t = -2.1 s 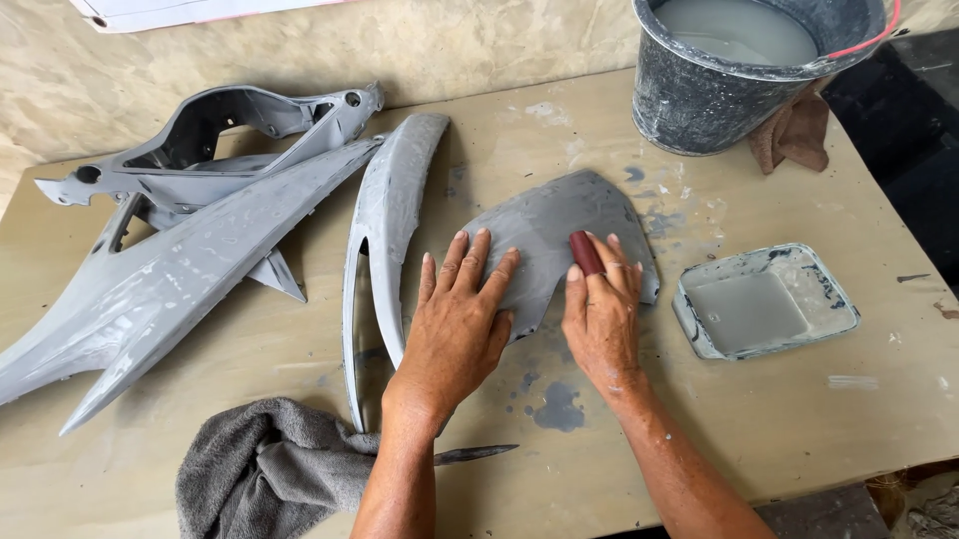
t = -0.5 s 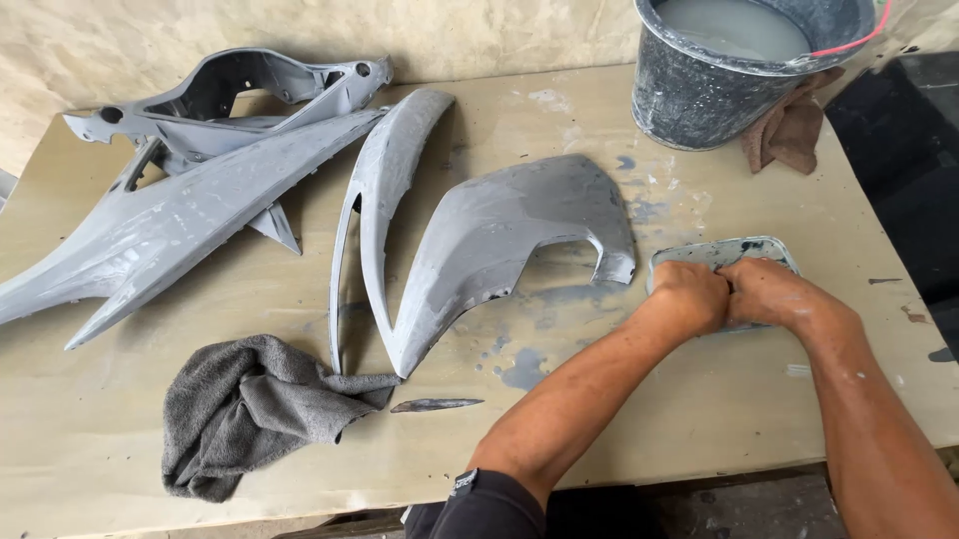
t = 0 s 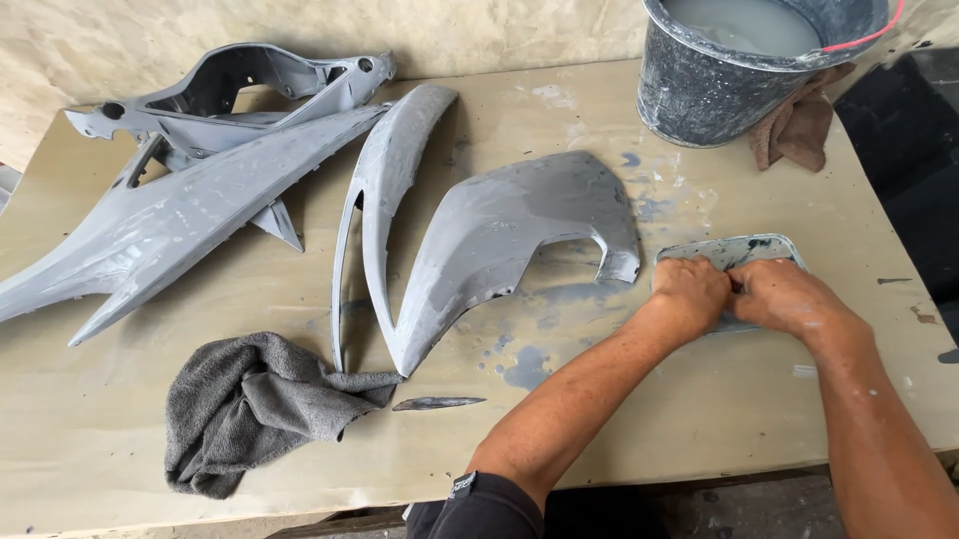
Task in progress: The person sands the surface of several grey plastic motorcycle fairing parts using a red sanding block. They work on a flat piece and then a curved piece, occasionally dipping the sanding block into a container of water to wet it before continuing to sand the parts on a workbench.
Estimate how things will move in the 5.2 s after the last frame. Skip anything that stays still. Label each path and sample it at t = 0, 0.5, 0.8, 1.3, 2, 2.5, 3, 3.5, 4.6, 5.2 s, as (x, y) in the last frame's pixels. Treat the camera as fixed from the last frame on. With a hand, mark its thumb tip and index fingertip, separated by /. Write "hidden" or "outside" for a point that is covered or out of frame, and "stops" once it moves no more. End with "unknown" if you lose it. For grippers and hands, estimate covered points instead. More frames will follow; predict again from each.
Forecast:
red sanding block: hidden (727, 257) (636, 222) (564, 196) (562, 249) (584, 267) (577, 271) (572, 261) (542, 328) (563, 281)
grey V-shaped fairing with a broad panel and a curved arm: (491, 225) (491, 225) (491, 225) (508, 211) (501, 249) (507, 254) (509, 249) (486, 256) (498, 276) (498, 316)
left hand: (705, 297)/(701, 293) (688, 279)/(693, 273) (581, 242)/(588, 221) (500, 258)/(440, 200) (456, 226)/(421, 217) (444, 228)/(429, 222) (441, 227)/(423, 223) (395, 247)/(360, 195) (392, 189)/(428, 140) (428, 198)/(464, 151)
right hand: (734, 307)/(730, 301) (722, 277)/(732, 278) (631, 249)/(642, 259) (562, 241)/(566, 218) (542, 286)/(560, 266) (571, 295)/(581, 266) (566, 304)/(574, 268) (550, 312)/(560, 253) (507, 371)/(529, 315) (531, 327)/(553, 275)

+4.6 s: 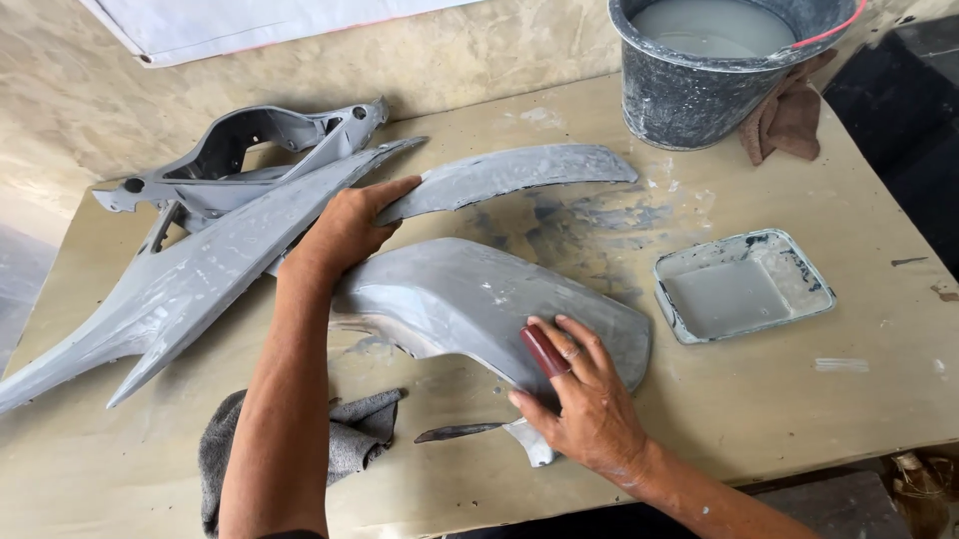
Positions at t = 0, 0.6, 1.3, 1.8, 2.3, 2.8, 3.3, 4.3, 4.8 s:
red sanding block: (544, 350) (562, 300) (603, 178) (586, 178) (577, 167) (551, 189) (577, 253) (628, 301) (610, 324)
grey V-shaped fairing with a broad panel and a curved arm: (487, 307) (498, 347) (503, 370) (491, 357) (454, 302) (403, 267) (420, 284) (416, 274) (411, 266)
left hand: (387, 231)/(416, 181) (424, 234)/(453, 185) (399, 259)/(356, 220) (487, 371)/(460, 353) (427, 308)/(390, 281) (367, 238)/(364, 238) (390, 238)/(394, 251) (387, 222)/(396, 239) (396, 227)/(359, 205)
right hand: (514, 396)/(528, 339) (535, 350)/(551, 295) (581, 247)/(602, 179) (587, 231)/(592, 199) (564, 221)/(573, 178) (526, 240)/(549, 197) (542, 310)/(577, 252) (591, 344)/(618, 298) (579, 370)/(604, 351)

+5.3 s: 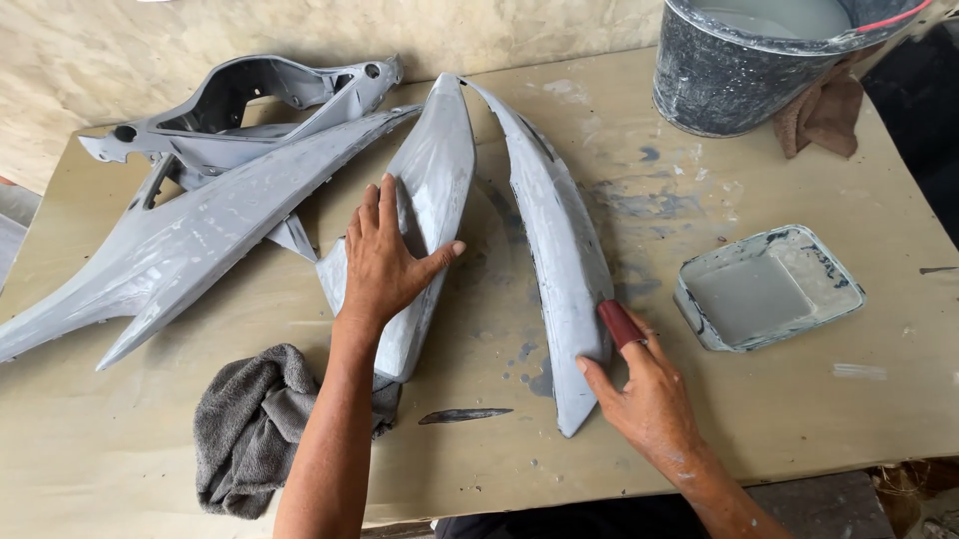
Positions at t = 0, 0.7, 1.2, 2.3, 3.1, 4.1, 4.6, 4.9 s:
red sanding block: (619, 323) (602, 338) (593, 357) (604, 344) (779, 273) (630, 270) (545, 337) (545, 310)
grey V-shaped fairing with a broad panel and a curved arm: (427, 217) (412, 198) (424, 196) (393, 213) (390, 210) (390, 210) (379, 211) (378, 211)
left hand: (461, 248)/(386, 180) (449, 230)/(388, 166) (444, 237)/(401, 160) (481, 259)/(447, 193) (730, 322)/(747, 276) (533, 263)/(525, 227) (489, 273)/(505, 250) (496, 281)/(505, 250)
right hand: (583, 367)/(610, 337) (568, 382)/(593, 336) (560, 401)/(580, 354) (579, 380)/(600, 368) (772, 286)/(788, 305) (628, 296)/(629, 293) (548, 348)/(536, 331) (544, 326)/(538, 311)

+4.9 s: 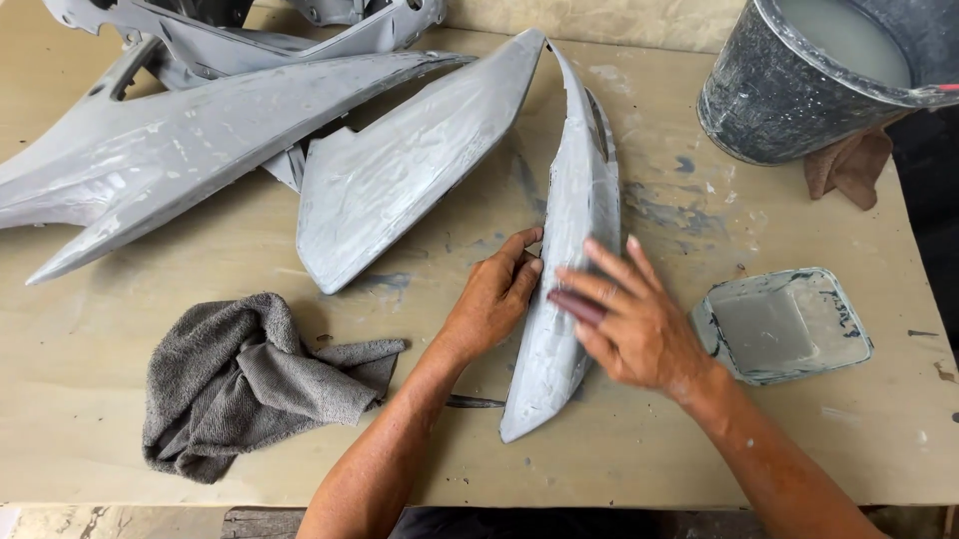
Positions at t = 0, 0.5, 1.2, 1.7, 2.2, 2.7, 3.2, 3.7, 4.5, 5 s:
red sanding block: (577, 307) (554, 338) (540, 381) (520, 430) (545, 423) (579, 383) (577, 370) (587, 321) (570, 288) (591, 243)
grey V-shaped fairing with a broad panel and a curved arm: (408, 162) (407, 168) (394, 173) (392, 175) (393, 175) (397, 177) (411, 169) (418, 168) stops
right hand: (576, 324)/(566, 306) (552, 353)/(545, 333) (541, 400)/(527, 375) (523, 450)/(520, 428) (548, 438)/(531, 412) (577, 395)/(564, 371) (573, 379)/(562, 360) (582, 331)/(578, 320) (572, 300)/(581, 304) (594, 254)/(596, 261)

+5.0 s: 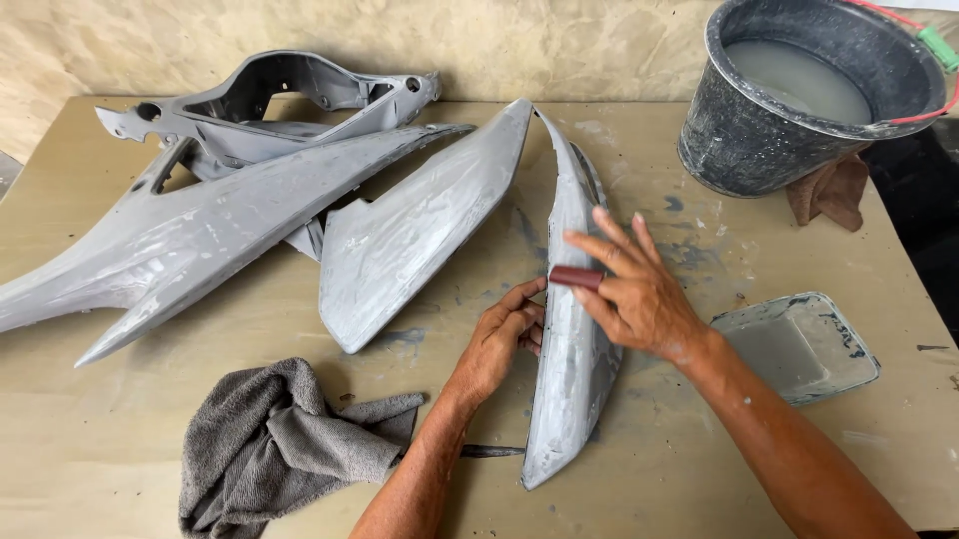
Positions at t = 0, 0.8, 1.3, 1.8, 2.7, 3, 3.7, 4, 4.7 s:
red sanding block: (577, 277) (575, 289) (564, 251) (575, 219) (596, 262) (594, 220) (587, 280) (594, 252) (571, 388)
left hand: (527, 313)/(543, 286) (568, 340)/(544, 284) (570, 340)/(545, 287) (571, 340)/(546, 286) (573, 339)/(549, 284) (571, 337)/(548, 285) (569, 338)/(548, 284) (541, 314)/(549, 285) (544, 316)/(545, 281)
right hand: (580, 287)/(584, 293) (577, 302)/(584, 307) (566, 258)/(581, 271) (579, 229)/(587, 242) (596, 275)/(594, 279) (592, 233)/(583, 233) (587, 289)/(592, 292) (592, 264)/(594, 268) (570, 399)/(561, 391)

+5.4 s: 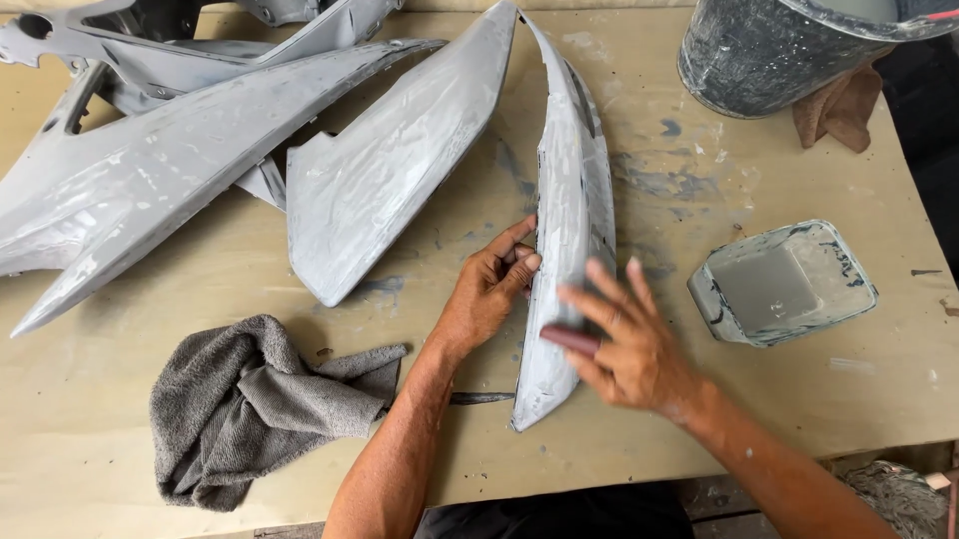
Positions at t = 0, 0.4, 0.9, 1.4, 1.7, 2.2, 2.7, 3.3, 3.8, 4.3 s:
red sanding block: (571, 340) (553, 398) (545, 408) (548, 392) (537, 424) (529, 413) (545, 394) (582, 339) (586, 316) (589, 296)
right hand: (569, 352)/(551, 335) (555, 415)/(546, 405) (547, 424)/(531, 408) (549, 407)/(528, 387) (542, 438)/(523, 420) (533, 429)/(545, 425) (547, 411)/(529, 391) (578, 352)/(577, 338) (580, 329)/(576, 317) (583, 309)/(582, 299)

